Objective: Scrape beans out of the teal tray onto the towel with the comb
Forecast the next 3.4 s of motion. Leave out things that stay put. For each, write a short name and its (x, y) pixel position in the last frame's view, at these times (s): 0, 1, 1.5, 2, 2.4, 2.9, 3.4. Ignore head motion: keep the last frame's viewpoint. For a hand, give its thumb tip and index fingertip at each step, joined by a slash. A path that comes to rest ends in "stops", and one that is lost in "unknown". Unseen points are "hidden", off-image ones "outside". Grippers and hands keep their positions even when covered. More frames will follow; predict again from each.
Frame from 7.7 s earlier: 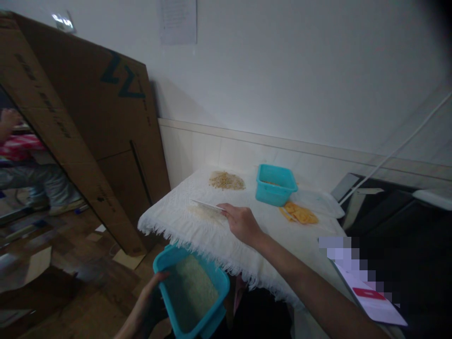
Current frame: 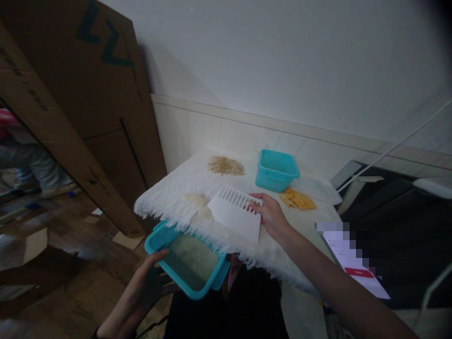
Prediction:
white slotted comb scraper: (237, 212) (219, 205) (207, 212) (200, 239) (217, 212) (210, 211) (219, 220)
right hand: (244, 202)/(249, 197) (232, 206)/(225, 199) (228, 219)/(216, 218) (236, 246)/(216, 245) (236, 213)/(223, 212) (232, 212)/(220, 212) (242, 224)/(228, 224)

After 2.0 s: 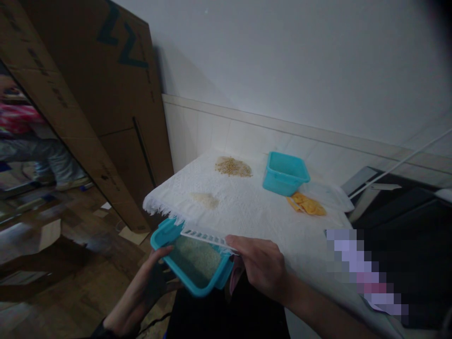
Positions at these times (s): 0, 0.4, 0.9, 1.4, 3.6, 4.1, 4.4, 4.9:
teal plastic tray with white grains: (194, 258) (193, 256) (192, 254) (191, 254) hidden (188, 252) (188, 253) (181, 247)
white slotted comb scraper: (208, 237) (224, 212) (218, 211) (227, 220) (201, 218) (236, 208) (228, 204) (203, 191)
right hand: (243, 247)/(224, 245) (244, 214)/(231, 213) (240, 213)/(228, 212) (250, 226)/(236, 225) (221, 219)/(208, 218) (254, 211)/(245, 209) (245, 205)/(237, 203) (217, 191)/(213, 188)

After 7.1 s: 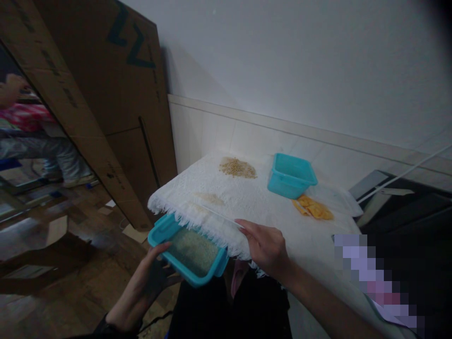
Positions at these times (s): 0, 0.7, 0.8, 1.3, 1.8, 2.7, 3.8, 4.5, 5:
teal plastic tray with white grains: (189, 249) (184, 246) (183, 246) (183, 247) (180, 244) (187, 249) hidden (194, 253) (192, 251)
white slotted comb scraper: (219, 216) (207, 207) (203, 208) (193, 232) (191, 207) (246, 206) (203, 193) (241, 216) (219, 238)
left hand: (173, 243)/(171, 242) (169, 240)/(167, 239) (167, 240)/(165, 238) (166, 240)/(167, 240) (163, 239)/(159, 240) (171, 243)/(168, 244) unknown
right hand: (247, 227)/(230, 223) (230, 216)/(216, 211) (227, 218)/(212, 214) (227, 251)/(206, 244) (212, 218)/(198, 212) (262, 206)/(259, 203) (218, 197)/(210, 193) (261, 225)/(251, 221) (254, 252)/(238, 246)

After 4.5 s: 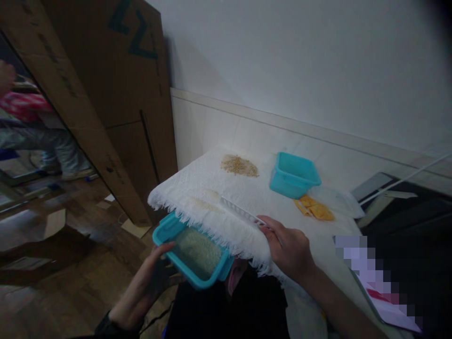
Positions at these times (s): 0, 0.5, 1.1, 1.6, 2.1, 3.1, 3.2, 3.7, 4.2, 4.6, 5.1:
teal plastic tray with white grains: (194, 250) (192, 249) (188, 246) (187, 245) (182, 244) (177, 240) (176, 240) (176, 241) (192, 250) (190, 251) (188, 248)
white slotted comb scraper: (244, 215) (222, 236) (219, 225) (217, 205) (198, 230) (197, 200) (197, 192) (178, 224) (251, 206) (225, 186) (209, 186)
left hand: (176, 242)/(175, 242) (177, 241)/(174, 239) (172, 240)/(172, 238) (171, 238)/(171, 238) (167, 237)/(165, 236) (162, 234)/(159, 233) (161, 234)/(157, 233) (161, 235)/(156, 233) (174, 240)/(173, 242) (174, 240)/(172, 241) (171, 239)/(170, 239)
right hand: (265, 224)/(254, 220) (258, 252)/(242, 245) (246, 243)/(230, 238) (238, 219)/(224, 212) (230, 253)/(212, 245) (218, 213)/(205, 204) (215, 203)/(204, 197) (213, 240)/(190, 234) (269, 210)/(262, 206) (239, 191)/(234, 186) (223, 191)/(216, 187)

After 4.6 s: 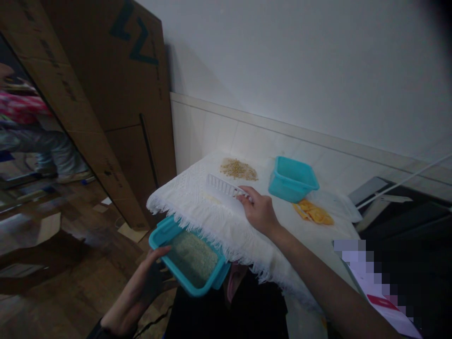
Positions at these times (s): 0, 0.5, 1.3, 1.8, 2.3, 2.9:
teal plastic tray with white grains: (190, 256) (187, 254) (189, 253) (186, 250) (186, 251) (183, 249)
white slotted comb scraper: (225, 190) (209, 191) (237, 220) (231, 228) (210, 240) (211, 219)
right hand: (239, 196)/(234, 190) (223, 196)/(216, 191) (258, 232)/(246, 226) (256, 239)/(240, 232) (248, 261)/(225, 254) (231, 232)/(216, 225)

